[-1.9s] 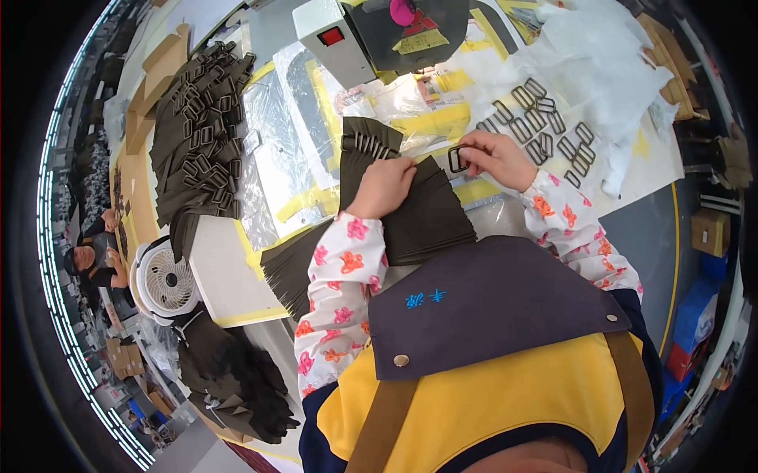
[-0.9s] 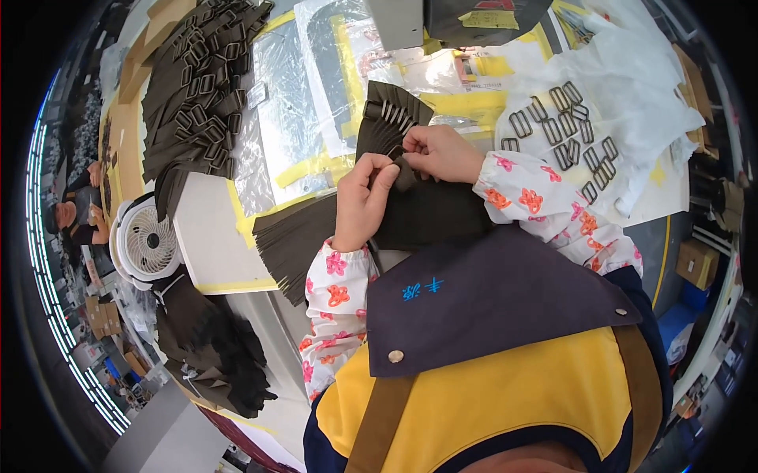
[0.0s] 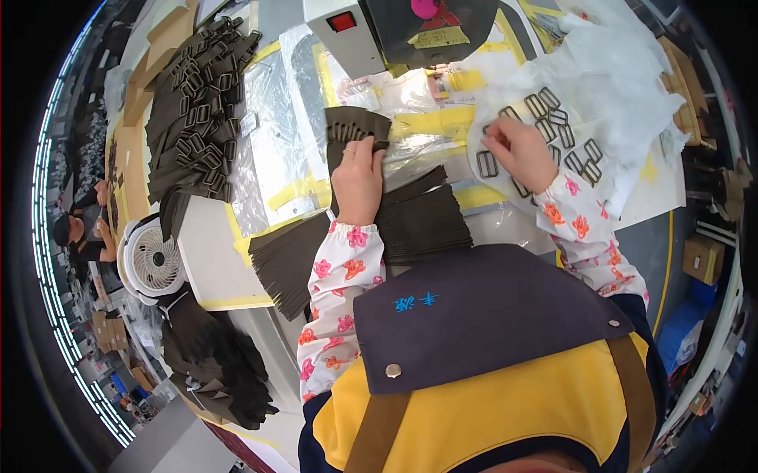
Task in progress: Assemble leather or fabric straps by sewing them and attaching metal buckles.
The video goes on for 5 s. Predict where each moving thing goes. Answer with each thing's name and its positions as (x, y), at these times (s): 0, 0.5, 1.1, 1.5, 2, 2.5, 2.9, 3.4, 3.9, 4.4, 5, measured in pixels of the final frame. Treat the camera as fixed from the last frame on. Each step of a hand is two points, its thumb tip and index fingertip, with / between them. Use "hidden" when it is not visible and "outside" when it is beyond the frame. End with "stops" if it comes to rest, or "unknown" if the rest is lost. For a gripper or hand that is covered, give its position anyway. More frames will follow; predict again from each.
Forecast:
tied bundle of olive fabric straps: (381, 218) (347, 220) (336, 228) (339, 223) (331, 225) (327, 229) (332, 232) (337, 224) (347, 226) (341, 219) (338, 212)
rectangular metal buckle: (379, 144) (405, 153) hidden hidden hidden hidden hidden hidden hidden hidden hidden
rectangular metal buckle: (487, 164) (498, 167) (430, 154) (407, 166) (391, 186) (372, 189) (390, 184) (396, 157) (388, 166) (388, 166) hidden
rectangular metal buckle: hidden hidden hidden hidden hidden hidden hidden hidden hidden (500, 140) (471, 146)
left hand: (384, 154)/(377, 139) (440, 193)/(431, 189) (391, 152)/(390, 147) (383, 158)/(387, 160) (381, 190)/(378, 182) (372, 193)/(366, 192) (385, 192)/(379, 180) (398, 162)/(387, 158) (421, 188)/(416, 183) (406, 174)/(398, 164) (400, 165)/(400, 160)
right hand: (484, 144)/(489, 134) (502, 174)/(500, 158) (447, 154)/(437, 153) (410, 160)/(406, 150) (387, 176)/(385, 172) (383, 194)/(387, 185) (403, 193)/(405, 186) (453, 160)/(459, 155) (506, 142)/(512, 138) (497, 142)/(501, 126) (480, 141)/(470, 136)

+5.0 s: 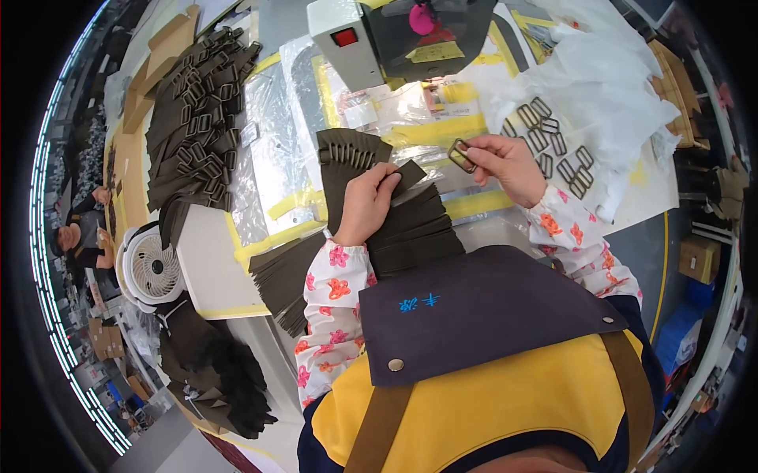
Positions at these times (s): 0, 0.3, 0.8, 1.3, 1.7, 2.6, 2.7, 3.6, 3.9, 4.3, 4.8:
tied bundle of olive fabric straps: (336, 222) (337, 229) (335, 235) (326, 243) (334, 230) (340, 229) (335, 230) (358, 248) (363, 246) (334, 230) (336, 237)
rectangular metal buckle: (463, 156) (403, 179) (381, 192) (375, 200) (384, 175) (385, 172) (385, 172) hidden hidden hidden hidden
rectangular metal buckle: hidden hidden hidden hidden (502, 131) (453, 158) (428, 170) (366, 200) (363, 206) (391, 177) (378, 190)
left hand: (396, 176)/(396, 172) (386, 182)/(387, 175) (384, 207)/(380, 200) (374, 206)/(366, 197) (389, 182)/(382, 170) (404, 190)/(404, 181) (395, 186)/(395, 179) (366, 211)/(360, 212) (369, 210)/(363, 207) (386, 185)/(378, 178) (417, 233)/(407, 195)
right hand: (472, 151)/(463, 147) (405, 172)/(401, 173) (386, 189)/(390, 187) (386, 200)/(391, 197) (461, 158)/(463, 153) (464, 154)/(455, 146) (438, 164)/(428, 160) (380, 204)/(385, 200) (378, 213)/(384, 202) (454, 167)/(453, 164) (513, 149)/(518, 136)

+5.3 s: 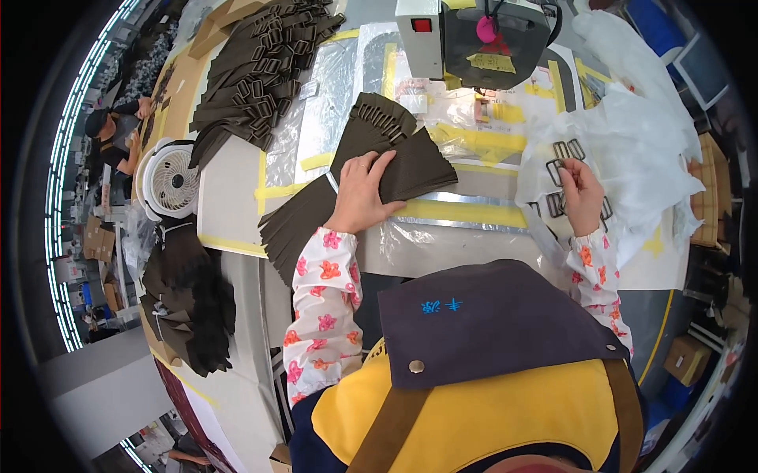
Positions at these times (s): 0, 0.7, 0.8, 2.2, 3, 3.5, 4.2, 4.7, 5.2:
tied bundle of olive fabric straps: (339, 182) (353, 190) (354, 190) (353, 188) (353, 188) (353, 188) (362, 186) (360, 191) (356, 188)
rectangular metal buckle: (557, 173) (485, 211) (482, 209) (411, 217) (429, 232) (440, 241) stops
rectangular metal buckle: hidden hidden hidden hidden hidden (572, 199) (512, 197) (487, 212) (445, 190)
left hand: (400, 204)/(393, 152) (431, 208)/(440, 194) (432, 207)/(440, 194) (405, 222)/(401, 222) (409, 270)/(401, 257) (441, 220)/(445, 207) (443, 205)/(451, 190) (440, 209)/(442, 199) (425, 189)/(426, 187)
right hand: (561, 171)/(563, 160) (491, 209)/(488, 202) (489, 207)/(486, 202) (418, 228)/(428, 223) (495, 231)/(496, 228) (564, 203)/(575, 197) (519, 197)/(513, 196) (493, 210)/(489, 202) (445, 184)/(442, 184)

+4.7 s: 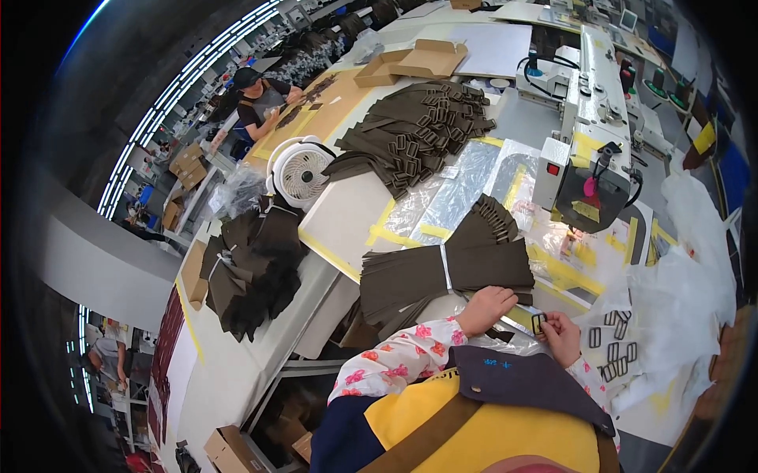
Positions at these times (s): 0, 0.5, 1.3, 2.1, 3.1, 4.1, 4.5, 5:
rectangular metal buckle: (539, 324) (517, 293) (494, 289) (494, 290) (508, 311) hidden hidden hidden
rectangular metal buckle: hidden hidden hidden hidden (595, 332) (552, 316) (500, 294) (484, 293)
left hand: (506, 307)/(511, 300) (504, 285)/(505, 284) (483, 291)/(478, 291) (486, 289)/(483, 286) (500, 308)/(494, 302) (505, 291)/(507, 287) (496, 284)/(500, 285) (477, 297)/(474, 295)
right hand: (544, 324)/(544, 317) (519, 288)/(517, 287) (497, 294)/(501, 296) (497, 297)/(497, 295) (509, 316)/(513, 315) (558, 318)/(553, 310) (503, 299)/(499, 299) (488, 298)/(489, 301)

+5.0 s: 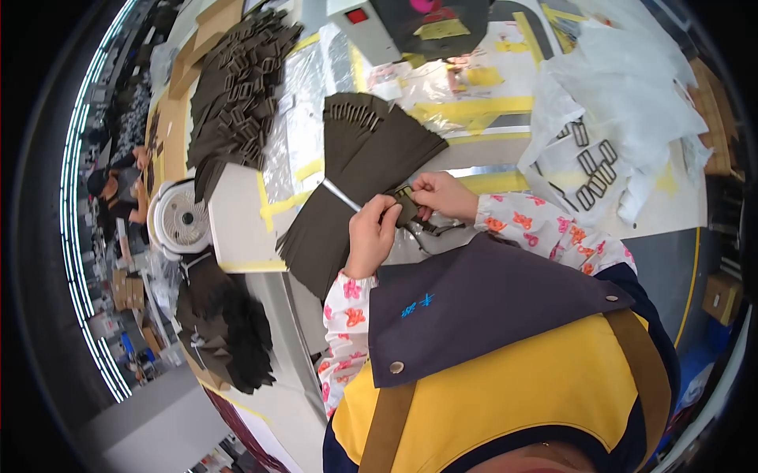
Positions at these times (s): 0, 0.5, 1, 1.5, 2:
rectangular metal buckle: hidden (605, 150) (605, 150) (595, 141) (439, 170)
left hand: (397, 207)/(392, 207) (410, 203)/(403, 190) (427, 250)/(420, 241) (428, 183)/(431, 170) (414, 177)/(416, 176)
right hand: (411, 195)/(416, 197) (420, 199)/(422, 196) (580, 166)/(585, 156) (600, 146)/(594, 137) (451, 171)/(445, 161)

